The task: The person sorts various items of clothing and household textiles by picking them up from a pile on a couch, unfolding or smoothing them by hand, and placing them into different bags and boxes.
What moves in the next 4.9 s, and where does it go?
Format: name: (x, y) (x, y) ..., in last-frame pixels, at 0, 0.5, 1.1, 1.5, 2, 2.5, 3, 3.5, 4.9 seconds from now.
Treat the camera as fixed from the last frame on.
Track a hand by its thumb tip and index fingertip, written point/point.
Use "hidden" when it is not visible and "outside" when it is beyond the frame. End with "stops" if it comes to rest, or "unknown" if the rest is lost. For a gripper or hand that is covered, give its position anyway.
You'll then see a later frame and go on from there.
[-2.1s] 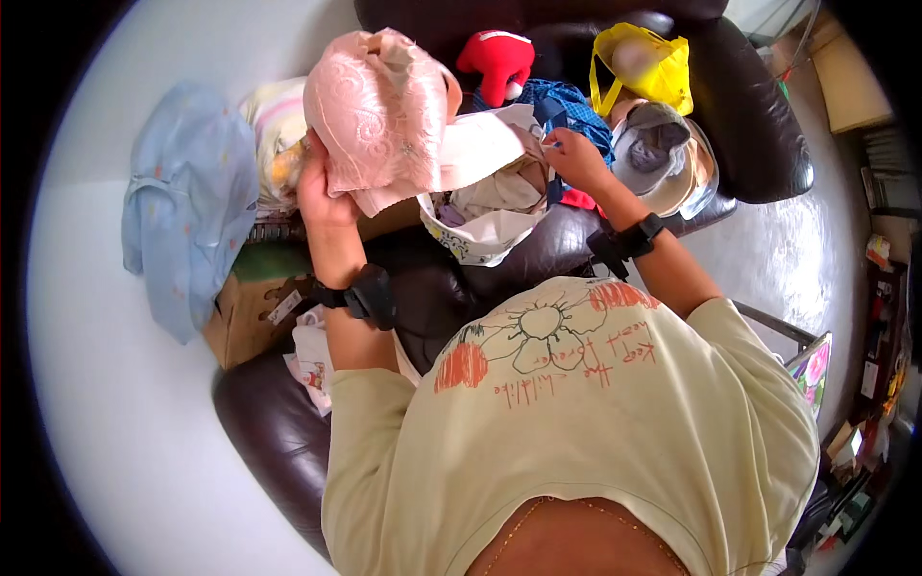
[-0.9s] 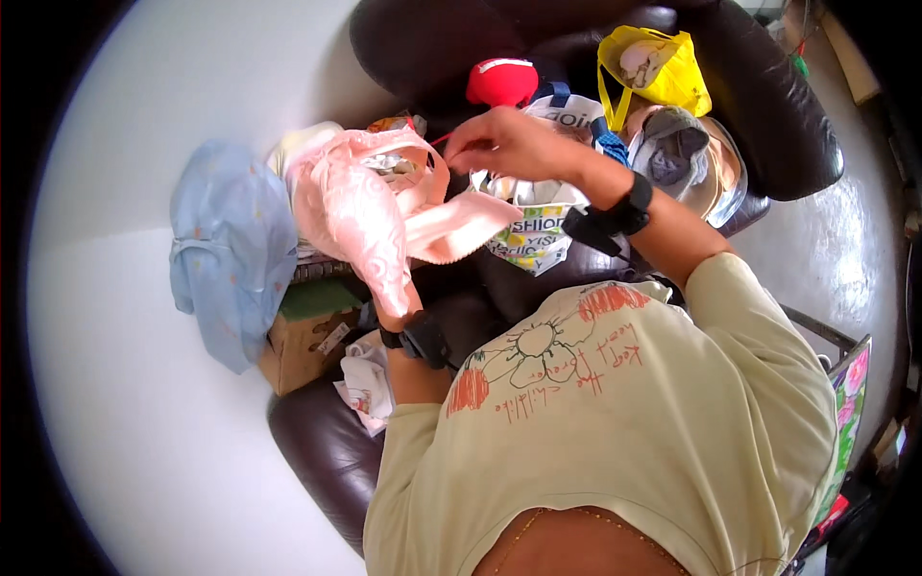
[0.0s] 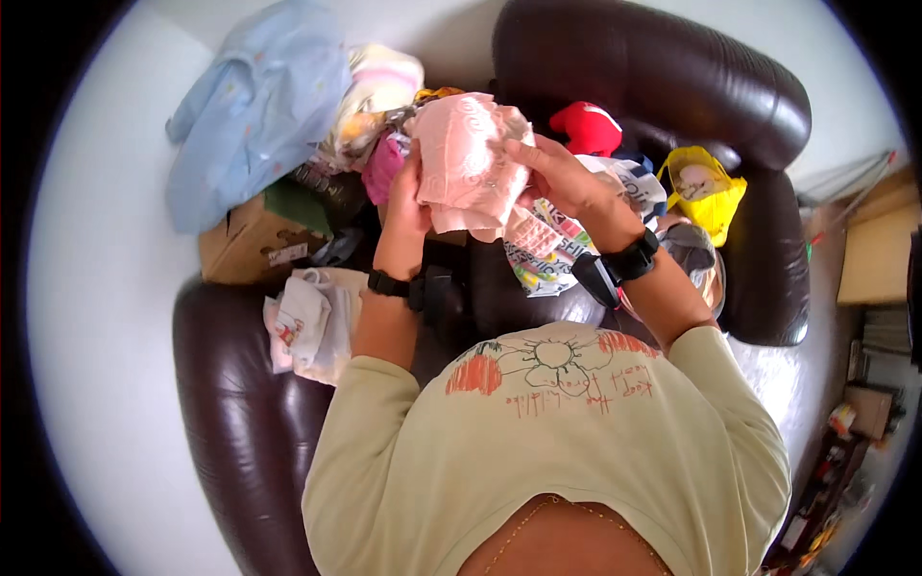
pink lace bra: (470, 161) (424, 148) (420, 156) (405, 169) (419, 141) (443, 121) (419, 163) (408, 189) (454, 186)
left hand: (411, 141)/(440, 130) (396, 180)/(383, 146) (375, 134)/(371, 128) (435, 159)/(429, 165) (456, 195)/(452, 184) (414, 211)/(385, 171) (406, 191)/(386, 183) (392, 152)/(386, 151) (426, 213)/(413, 219)
right hand: (513, 140)/(494, 151) (449, 103)/(450, 122) (442, 139)/(464, 86) (446, 139)/(452, 157) (465, 119)/(463, 118) (485, 86)/(470, 81) (466, 151)/(452, 156) (464, 138)/(442, 153) (497, 168)/(487, 163)

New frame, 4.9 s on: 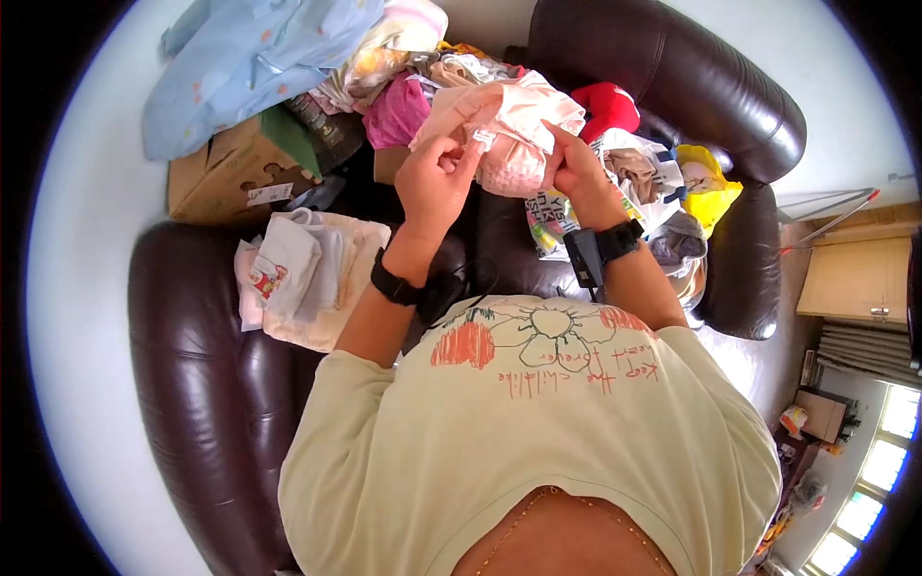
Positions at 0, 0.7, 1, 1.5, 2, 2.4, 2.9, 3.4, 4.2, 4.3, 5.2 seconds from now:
pink lace bra: (504, 130) (523, 138) (506, 137) (500, 152) (488, 163) (546, 165) (586, 183) (601, 177) (539, 201) (539, 198) (479, 197)
left hand: (481, 149)/(463, 153) (485, 135)/(494, 136) (477, 111)/(477, 122) (502, 157)/(491, 169) (470, 110)/(467, 99) (412, 139)/(415, 132) (503, 194)/(501, 152) (466, 181)/(470, 162) (508, 200)/(498, 193) (504, 214)/(487, 183) (467, 164)/(468, 148)
right hand: (544, 122)/(530, 116) (562, 132)/(552, 128) (534, 147)/(523, 158) (530, 153)/(518, 169) (524, 156)/(518, 167) (571, 130)/(571, 122) (595, 142)/(595, 137) (619, 136)/(615, 132) (557, 148)/(560, 153) (564, 148)/(564, 155) (553, 143)/(522, 167)

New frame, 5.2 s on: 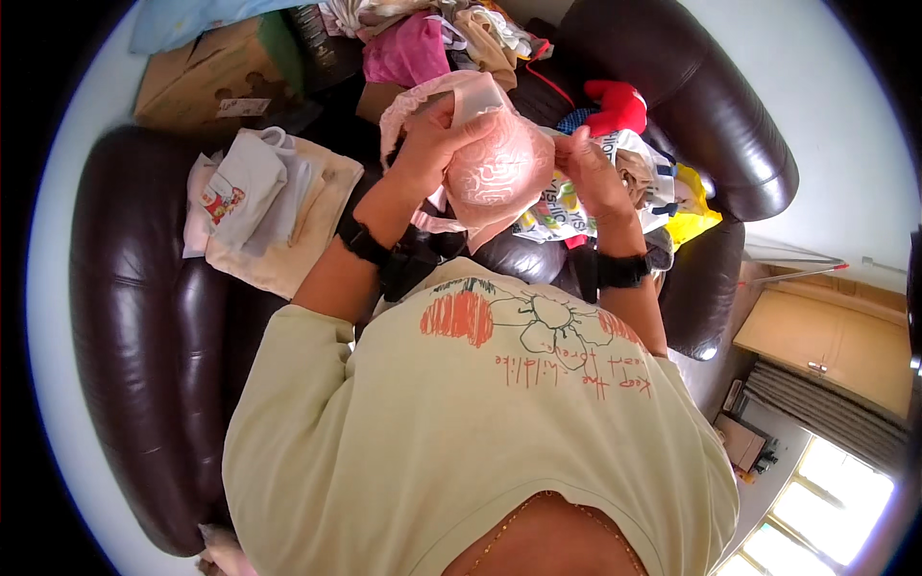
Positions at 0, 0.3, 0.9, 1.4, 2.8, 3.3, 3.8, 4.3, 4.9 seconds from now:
pink lace bra: (487, 158) (486, 147) (520, 114) (535, 125) (625, 65) (629, 150) (669, 135) (672, 125) (676, 92)
left hand: (490, 121)/(491, 104) (472, 113)/(481, 95) (443, 149)/(449, 105) (520, 169)/(544, 89) (483, 166)/(499, 145) (471, 132)/(474, 117) (633, 113)/(628, 94) (691, 113)/(677, 128) (561, 111)/(584, 136)
right hand: (581, 127)/(536, 140) (559, 124)/(521, 119) (587, 100)/(575, 72) (583, 92)/(558, 75) (750, 58)/(740, 39) (696, 178)/(693, 172) (715, 154)/(709, 147) (692, 145)/(689, 145) (724, 107)/(730, 87)

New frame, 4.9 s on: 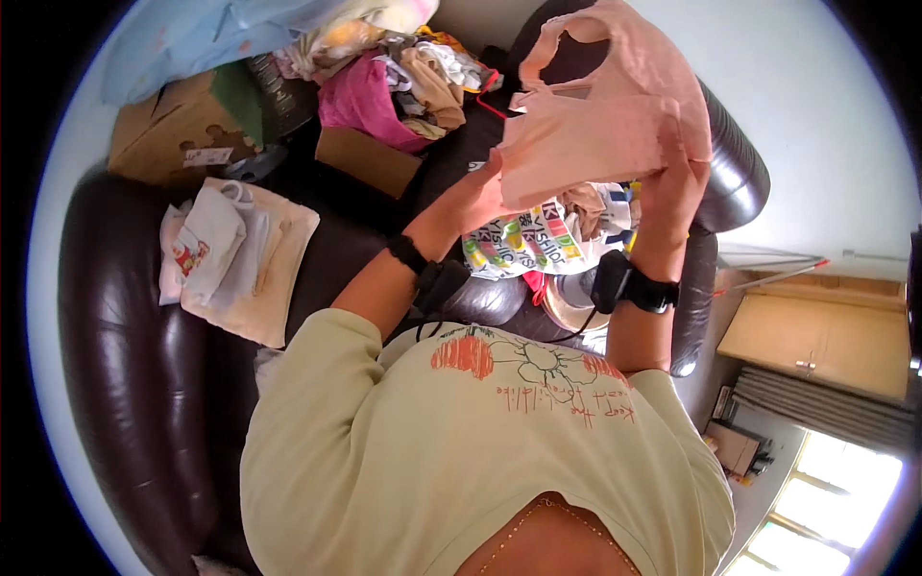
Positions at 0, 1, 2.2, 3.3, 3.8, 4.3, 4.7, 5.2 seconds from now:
pink lace bra: (612, 115) (489, 128) (707, 261) (656, 233) (600, 243) (593, 241) (604, 245) (586, 234)
white printed tote bag with blue handles: (547, 233) (547, 233) (551, 227) (519, 219) (507, 214) (509, 215) (528, 211) (545, 218)
left hand: (493, 150)/(525, 170) (501, 158)/(504, 147) (587, 195)/(579, 178) (528, 160)/(532, 146) (521, 156)/(528, 145) (522, 179)/(525, 179) (528, 162)/(537, 159) (536, 164)/(541, 164)
right hand: (664, 124)/(671, 100) (548, 205)/(580, 161) (737, 290)/(738, 278) (690, 251)/(689, 238) (627, 249)/(628, 239) (622, 250)/(623, 238) (633, 254)/(630, 246) (609, 243)/(609, 238)

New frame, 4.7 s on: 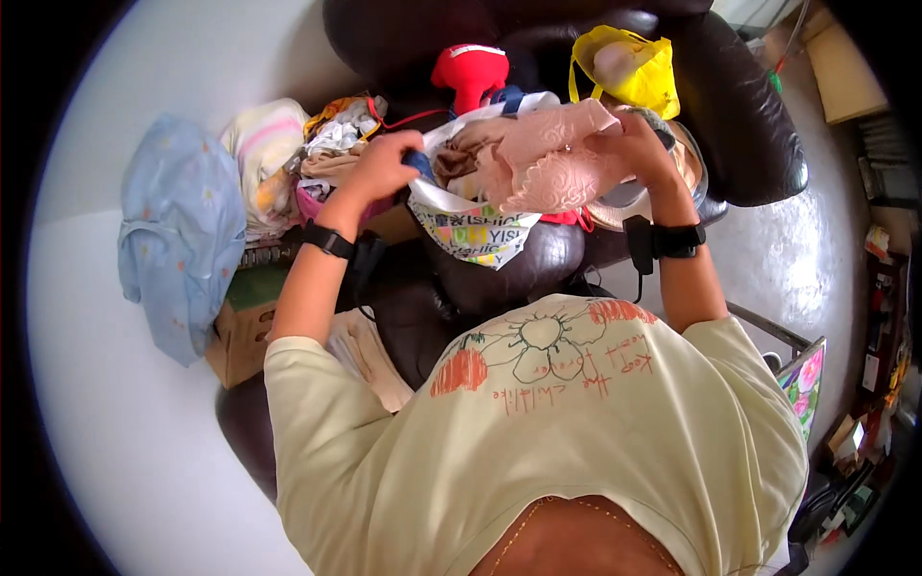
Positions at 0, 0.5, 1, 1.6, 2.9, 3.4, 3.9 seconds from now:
pink lace bra: (555, 158) (531, 167) (542, 127) (666, 88) (701, 122) (663, 104) (443, 194)
white printed tote bag with blue handles: (473, 190) (485, 192) (452, 219) (466, 199) (482, 177) (449, 194) (426, 241)
left hand: (416, 169)/(420, 159) (404, 180)/(411, 172) (360, 236)/(365, 225) (295, 258)/(295, 247) (469, 208)/(467, 191) (455, 281)/(456, 265) (465, 284)/(469, 271)
right hand: (590, 139)/(585, 130) (556, 153)/(558, 143) (596, 107)/(588, 99) (719, 98)/(706, 84) (739, 128)/(730, 118) (709, 106)/(697, 95) (464, 138)/(446, 125)

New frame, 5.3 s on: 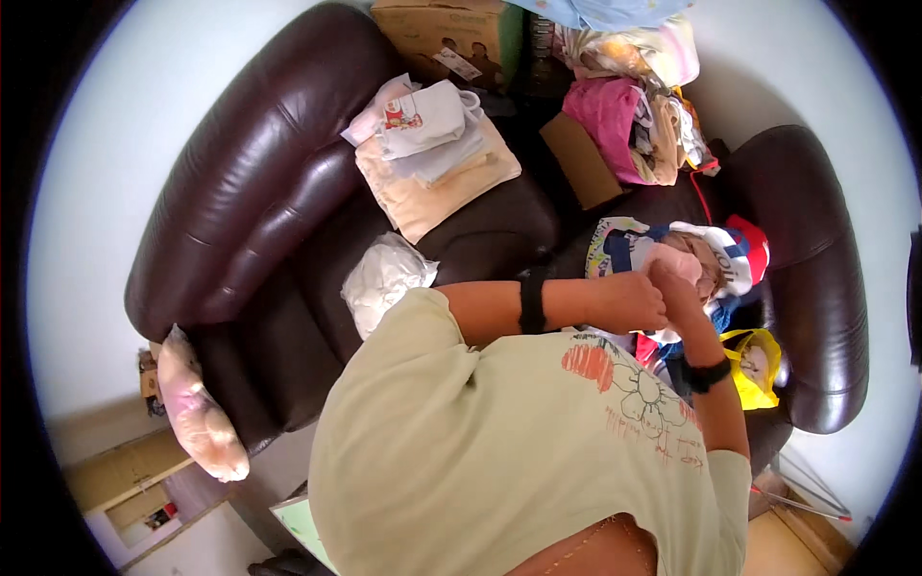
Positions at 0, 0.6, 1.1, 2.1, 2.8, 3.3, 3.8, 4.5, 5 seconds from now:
pink lace bra: (670, 265) (647, 260) (328, 202) (328, 202) (328, 202) (328, 202) (328, 202) (328, 202) hidden
white printed tote bag with blue handles: (670, 274) (687, 265) (675, 273) (320, 211) (342, 203) (349, 168) stops
left hand: (643, 323)/(648, 321) (627, 312)/(640, 312) (639, 301)/(635, 286) (250, 219)/(260, 231) (313, 218)/(307, 226) (481, 121)/(477, 119) (619, 107)/(610, 108) (593, 115)/(590, 104) (658, 84)/(652, 73)
right hand: (645, 288)/(654, 278) (645, 295)/(645, 274) (737, 267)/(755, 274) (432, 150)/(455, 150) (416, 195)/(417, 195) (588, 250)/(587, 258) (642, 287)/(640, 291) (681, 167)/(700, 169) (696, 165)/(685, 176)

